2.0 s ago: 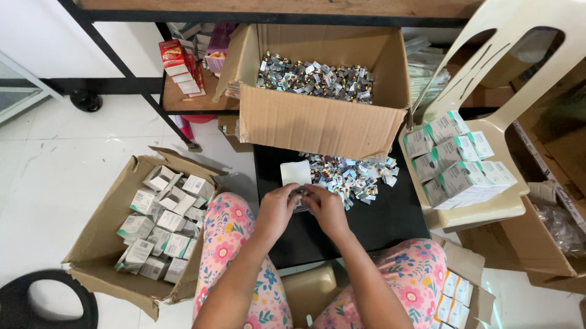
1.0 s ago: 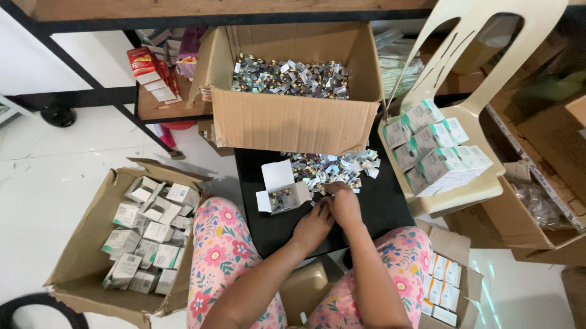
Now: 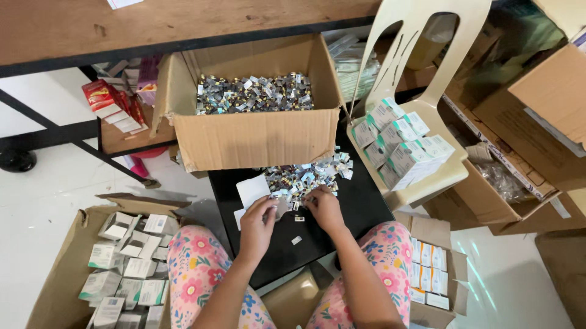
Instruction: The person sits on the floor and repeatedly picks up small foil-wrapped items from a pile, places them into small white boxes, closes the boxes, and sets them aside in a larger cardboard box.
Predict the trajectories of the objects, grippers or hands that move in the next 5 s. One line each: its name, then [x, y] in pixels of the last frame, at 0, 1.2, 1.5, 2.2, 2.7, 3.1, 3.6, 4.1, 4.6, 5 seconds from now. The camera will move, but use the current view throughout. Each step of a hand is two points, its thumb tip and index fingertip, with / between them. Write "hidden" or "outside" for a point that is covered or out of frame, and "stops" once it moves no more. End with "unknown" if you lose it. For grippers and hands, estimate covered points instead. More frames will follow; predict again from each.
small foil packet: [306, 201] [261, 208] [263, 206] [267, 217] [270, 208] hidden hidden hidden hidden hidden
small foil packet: hidden hidden hidden hidden hidden hidden [310, 196] [288, 204] [289, 201] hidden
left hand: [275, 208]/[275, 201] [255, 215]/[259, 207] [259, 215]/[261, 209] [265, 224]/[260, 218] [271, 214]/[265, 207] [262, 215]/[266, 206] [298, 240]/[299, 234] [267, 212]/[266, 207] [259, 210]/[258, 207] [250, 212]/[254, 204]
right hand: [306, 204]/[307, 199] [271, 216]/[266, 208] [270, 215]/[266, 202] [274, 215]/[271, 206] [276, 212]/[273, 203] [298, 198]/[297, 193] [311, 198]/[310, 194] [291, 205]/[290, 195] [289, 202]/[287, 195] [319, 189]/[317, 184]

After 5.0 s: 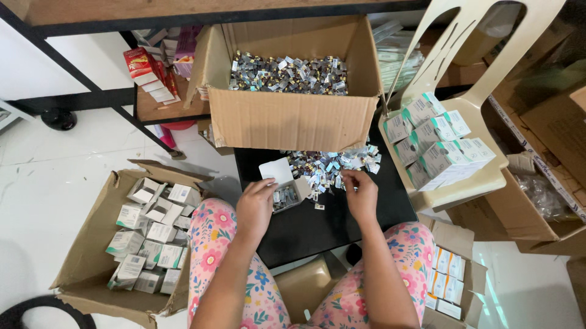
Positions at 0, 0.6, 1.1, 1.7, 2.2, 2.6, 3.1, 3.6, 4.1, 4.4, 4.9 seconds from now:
small foil packet: hidden hidden hidden hidden hidden hidden hidden hidden [356, 183] [358, 184] [321, 185]
left hand: [272, 193]/[277, 186] [285, 195]/[286, 197] [297, 190]/[297, 185] [283, 192]/[284, 192] [279, 191]/[282, 188] [294, 199]/[300, 196] [322, 215]/[324, 204] [324, 215]/[328, 207] [284, 197]/[285, 191] [285, 192]/[287, 186] [283, 192]/[285, 187]
right hand: [344, 177]/[343, 172] [324, 188]/[324, 183] [317, 194]/[316, 185] [336, 177]/[341, 168] [307, 194]/[307, 184] [341, 183]/[341, 177] [353, 191]/[353, 183] [365, 178]/[368, 175] [353, 186]/[356, 176] [355, 185]/[361, 176] [315, 192]/[319, 179]

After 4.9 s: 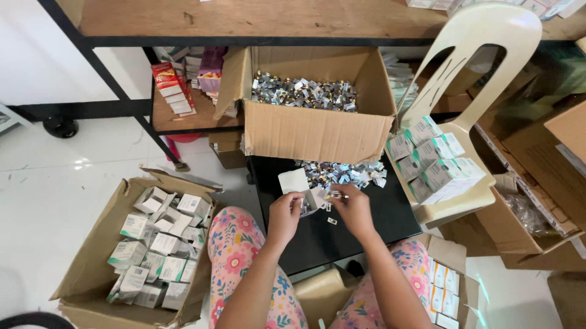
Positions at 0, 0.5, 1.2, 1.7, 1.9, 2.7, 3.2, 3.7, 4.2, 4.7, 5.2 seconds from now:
small foil packet: [335, 195] [306, 192] [310, 192] [307, 194] hidden hidden hidden hidden hidden hidden hidden
small foil packet: hidden hidden hidden hidden [353, 197] [343, 196] [332, 200] hidden hidden hidden hidden
small foil packet: hidden hidden hidden hidden hidden hidden hidden [350, 197] [329, 204] [312, 197] [306, 194]
left hand: [300, 200]/[302, 195] [296, 199]/[297, 193] [296, 198]/[294, 190] [299, 200]/[297, 189] [305, 205]/[305, 194] [322, 217]/[324, 210] [310, 207]/[310, 196] [341, 222]/[344, 214] [330, 214]/[327, 202] [298, 199]/[295, 191] [301, 202]/[298, 194]
right hand: [330, 201]/[333, 188] [311, 202]/[306, 187] [308, 197]/[307, 188] [315, 196]/[315, 185] [353, 200]/[353, 193] [341, 203]/[344, 193] [326, 208]/[331, 193] [350, 200]/[351, 195] [324, 209]/[324, 200] [315, 203]/[314, 193] [307, 200]/[306, 189]

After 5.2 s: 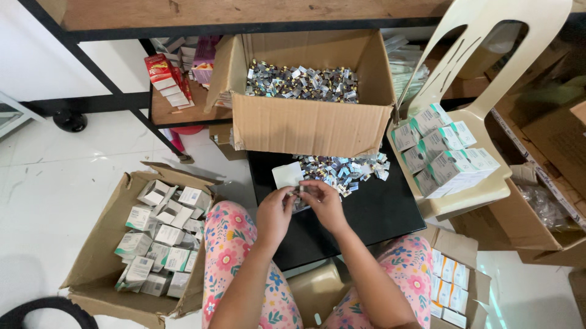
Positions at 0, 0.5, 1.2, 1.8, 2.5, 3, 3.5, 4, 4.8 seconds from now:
left hand: [295, 197]/[292, 189] [293, 198]/[292, 184] [337, 209]/[338, 197] [330, 193]/[330, 187] [320, 212]/[322, 202] [326, 219]/[326, 214] [326, 221]/[328, 214] [314, 215]/[319, 204] [329, 218]/[329, 213]
right hand: [302, 195]/[301, 183] [355, 177]/[355, 176] [345, 191]/[343, 183] [344, 182]/[344, 176] [348, 195]/[351, 189] [343, 201]/[345, 197] [315, 196]/[319, 190] [342, 182]/[342, 178] [337, 189]/[336, 185]

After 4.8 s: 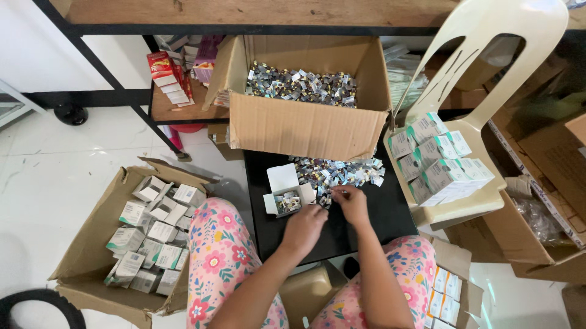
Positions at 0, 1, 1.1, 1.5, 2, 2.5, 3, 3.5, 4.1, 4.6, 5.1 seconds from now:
small foil packet: hidden hidden hidden hidden hidden [349, 185] [307, 189] [296, 191] [295, 200] hidden hidden
left hand: [323, 221]/[324, 217] [278, 191]/[277, 183] [280, 193]/[281, 186] [292, 195]/[291, 188] [325, 218]/[326, 199] [326, 218]/[328, 212] [276, 189]/[280, 187] [282, 193]/[287, 191] [276, 190]/[276, 183] [323, 225]/[325, 221] [328, 214]/[328, 203]
right hand: [333, 194]/[333, 189] [302, 205]/[298, 197] [305, 203]/[303, 196] [312, 192]/[311, 186] [332, 196]/[332, 181] [349, 184]/[347, 180] [308, 195]/[304, 185] [299, 194]/[298, 190] [303, 202]/[304, 195] [319, 194]/[320, 176] [338, 180]/[338, 176]

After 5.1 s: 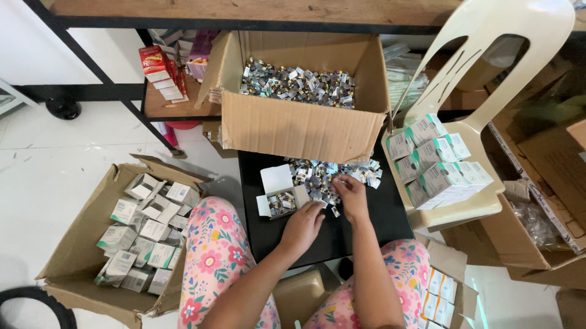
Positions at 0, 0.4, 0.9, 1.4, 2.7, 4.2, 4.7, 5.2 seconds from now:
small foil packet: [340, 181] [307, 187] [305, 188] hidden hidden hidden hidden hidden
left hand: [323, 215]/[323, 204] [303, 195]/[299, 188] [271, 204]/[276, 182] [289, 201]/[294, 186] [290, 197]/[288, 194] [274, 200]/[276, 196] [275, 204]/[280, 197] [292, 197]/[295, 190]
right hand: [334, 180]/[334, 177] [314, 190]/[312, 186] [303, 191]/[306, 183] [320, 188]/[324, 170] [297, 196]/[295, 183] [290, 195]/[295, 191] [292, 195]/[289, 188] [325, 191]/[328, 179]

